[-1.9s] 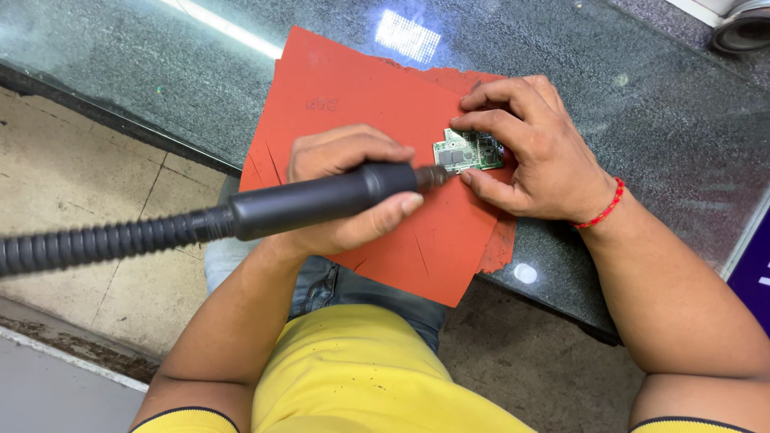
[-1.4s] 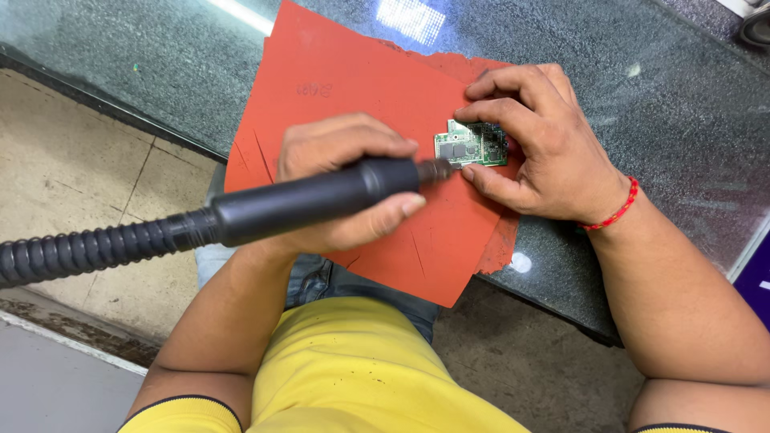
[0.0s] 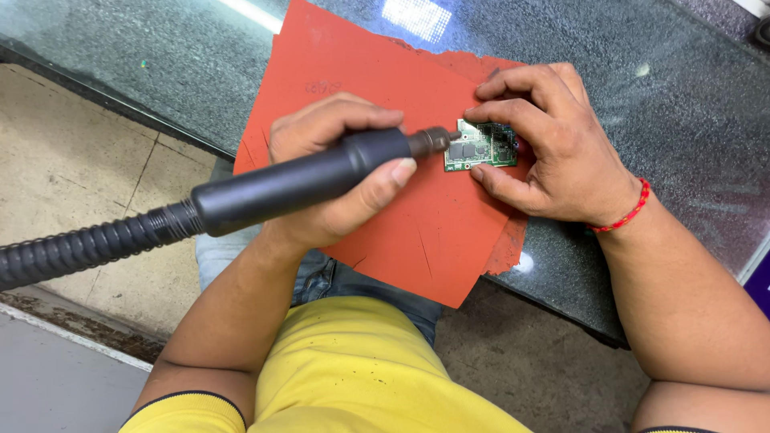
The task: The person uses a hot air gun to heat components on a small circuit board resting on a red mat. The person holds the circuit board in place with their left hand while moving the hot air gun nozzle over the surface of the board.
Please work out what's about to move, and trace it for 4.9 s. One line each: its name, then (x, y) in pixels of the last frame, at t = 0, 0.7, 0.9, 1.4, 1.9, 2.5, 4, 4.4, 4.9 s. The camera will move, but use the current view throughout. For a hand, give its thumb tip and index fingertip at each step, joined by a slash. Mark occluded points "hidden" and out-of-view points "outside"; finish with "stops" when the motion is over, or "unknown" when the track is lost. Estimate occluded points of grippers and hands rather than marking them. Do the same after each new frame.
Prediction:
black hot air gun with ribbed hose: (303, 180) (320, 196) (305, 180) (318, 188) (314, 183) (307, 169) (322, 197) (301, 174) (325, 206)
left hand: (411, 180)/(397, 133) (418, 197)/(405, 146) (416, 179)/(399, 136) (418, 197)/(406, 149) (418, 181)/(404, 135) (412, 161)/(398, 116) (422, 202)/(411, 153) (407, 175)/(397, 133) (419, 204)/(409, 155)

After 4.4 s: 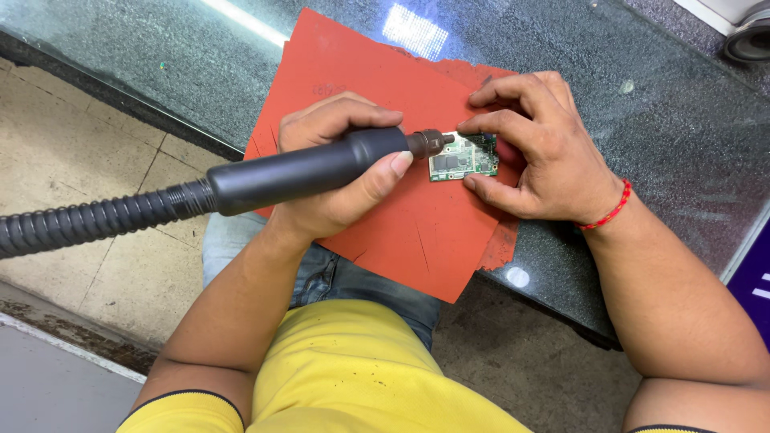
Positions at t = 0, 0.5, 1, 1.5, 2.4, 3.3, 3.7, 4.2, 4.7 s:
black hot air gun with ribbed hose: (310, 171) (332, 202) (318, 179) (311, 173) (315, 173) (330, 196) (317, 173) (313, 176) (324, 181)
left hand: (410, 173)/(400, 135) (421, 201)/(411, 155) (410, 172)/(398, 131) (408, 163)/(391, 127) (414, 168)/(399, 131) (420, 202)/(412, 157) (415, 163)/(399, 122) (411, 172)/(401, 131) (412, 170)/(402, 131)

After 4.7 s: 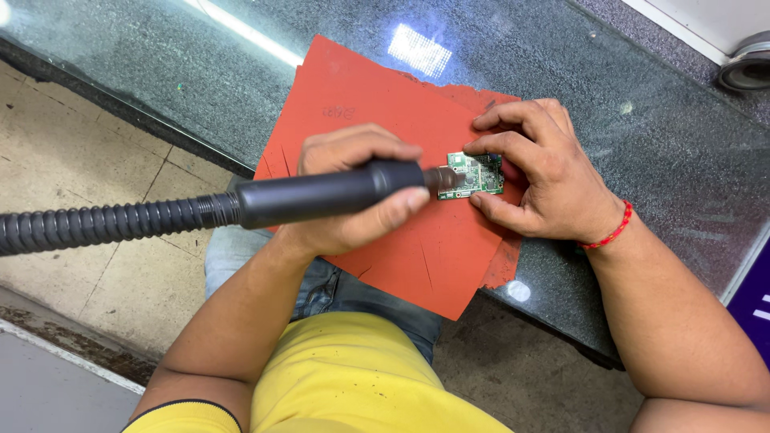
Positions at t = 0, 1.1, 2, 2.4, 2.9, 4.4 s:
left hand: (415, 185)/(407, 148) (414, 174)/(401, 140) (416, 182)/(402, 143) (416, 176)/(397, 144) (426, 210)/(413, 170) (425, 208)/(415, 160)

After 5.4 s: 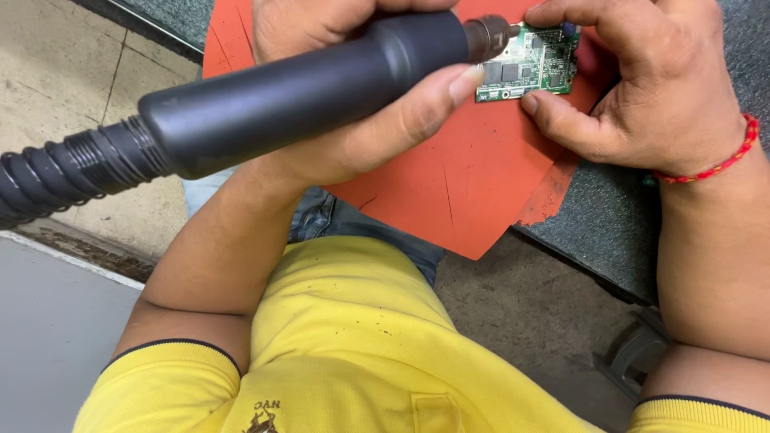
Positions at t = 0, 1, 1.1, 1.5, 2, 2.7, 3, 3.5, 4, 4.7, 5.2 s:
black hot air gun with ribbed hose: (307, 93) (299, 105) (290, 95) (300, 108) (306, 122) (293, 111) (293, 104) (339, 110) (339, 96) (331, 104) (345, 113)
left hand: (459, 99)/(437, 37) (450, 109)/(429, 42) (447, 93)/(424, 24) (452, 109)/(435, 41) (449, 109)/(432, 37) (457, 111)/(433, 42) (460, 102)/(442, 18) (467, 116)/(457, 38) (461, 99)/(456, 27) (470, 111)/(457, 43) (478, 124)/(470, 46)
right hand: (535, 93)/(546, 30) (543, 86)/(563, 20) (544, 87)/(562, 22) (535, 98)/(549, 24) (522, 109)/(548, 26) (520, 104)/(535, 24) (526, 90)/(535, 3) (532, 100)/(533, 17) (540, 98)/(546, 16) (539, 110)/(554, 34) (538, 118)/(546, 48)

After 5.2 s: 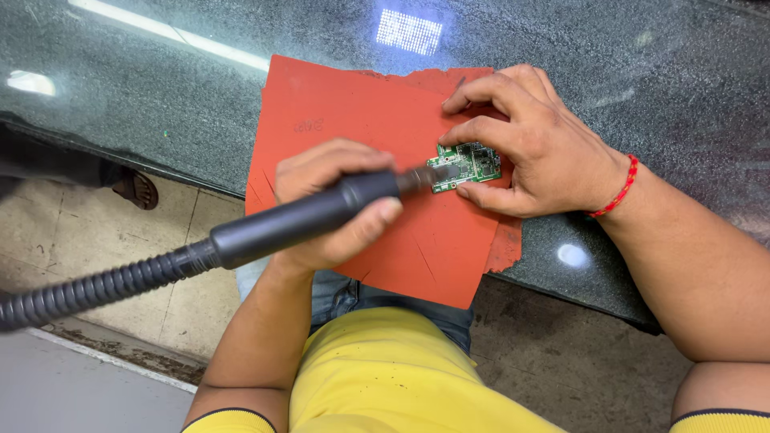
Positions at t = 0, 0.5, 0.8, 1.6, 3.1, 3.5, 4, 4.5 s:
black hot air gun with ribbed hose: (307, 216) (305, 223) (303, 229) (303, 225) (285, 207) (296, 221) (288, 203) (295, 211)
left hand: (397, 207)/(383, 160) (392, 208)/(381, 165) (390, 211)/(379, 166) (389, 215)/(380, 171) (381, 196)/(369, 153) (382, 210)/(370, 165) (377, 188)/(363, 146) (385, 202)/(373, 159)

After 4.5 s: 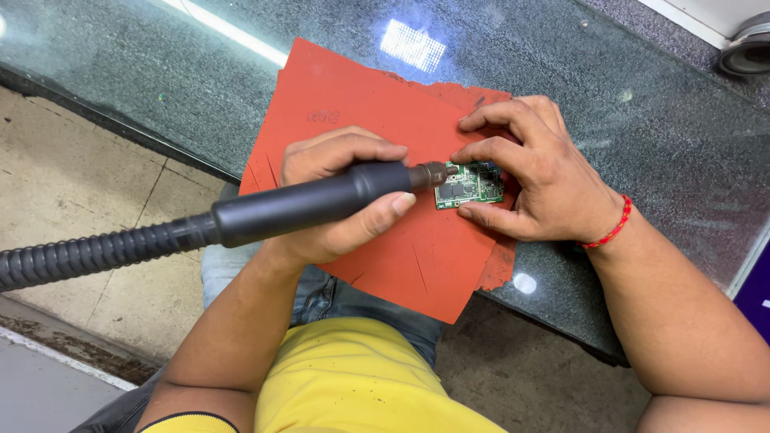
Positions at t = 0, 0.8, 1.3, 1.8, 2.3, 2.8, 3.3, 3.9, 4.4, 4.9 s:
black hot air gun with ribbed hose: (313, 202) (302, 195) (316, 209) (310, 200) (317, 215) (313, 219) (307, 211) (309, 209) (301, 190) (309, 200)
left hand: (407, 204)/(399, 160) (404, 194)/(390, 158) (408, 206)/(397, 165) (409, 204)/(395, 161) (414, 225)/(405, 178) (408, 219)/(397, 173) (401, 209)/(390, 164) (403, 207)/(392, 163) (399, 187)/(385, 153) (403, 212)/(394, 165)

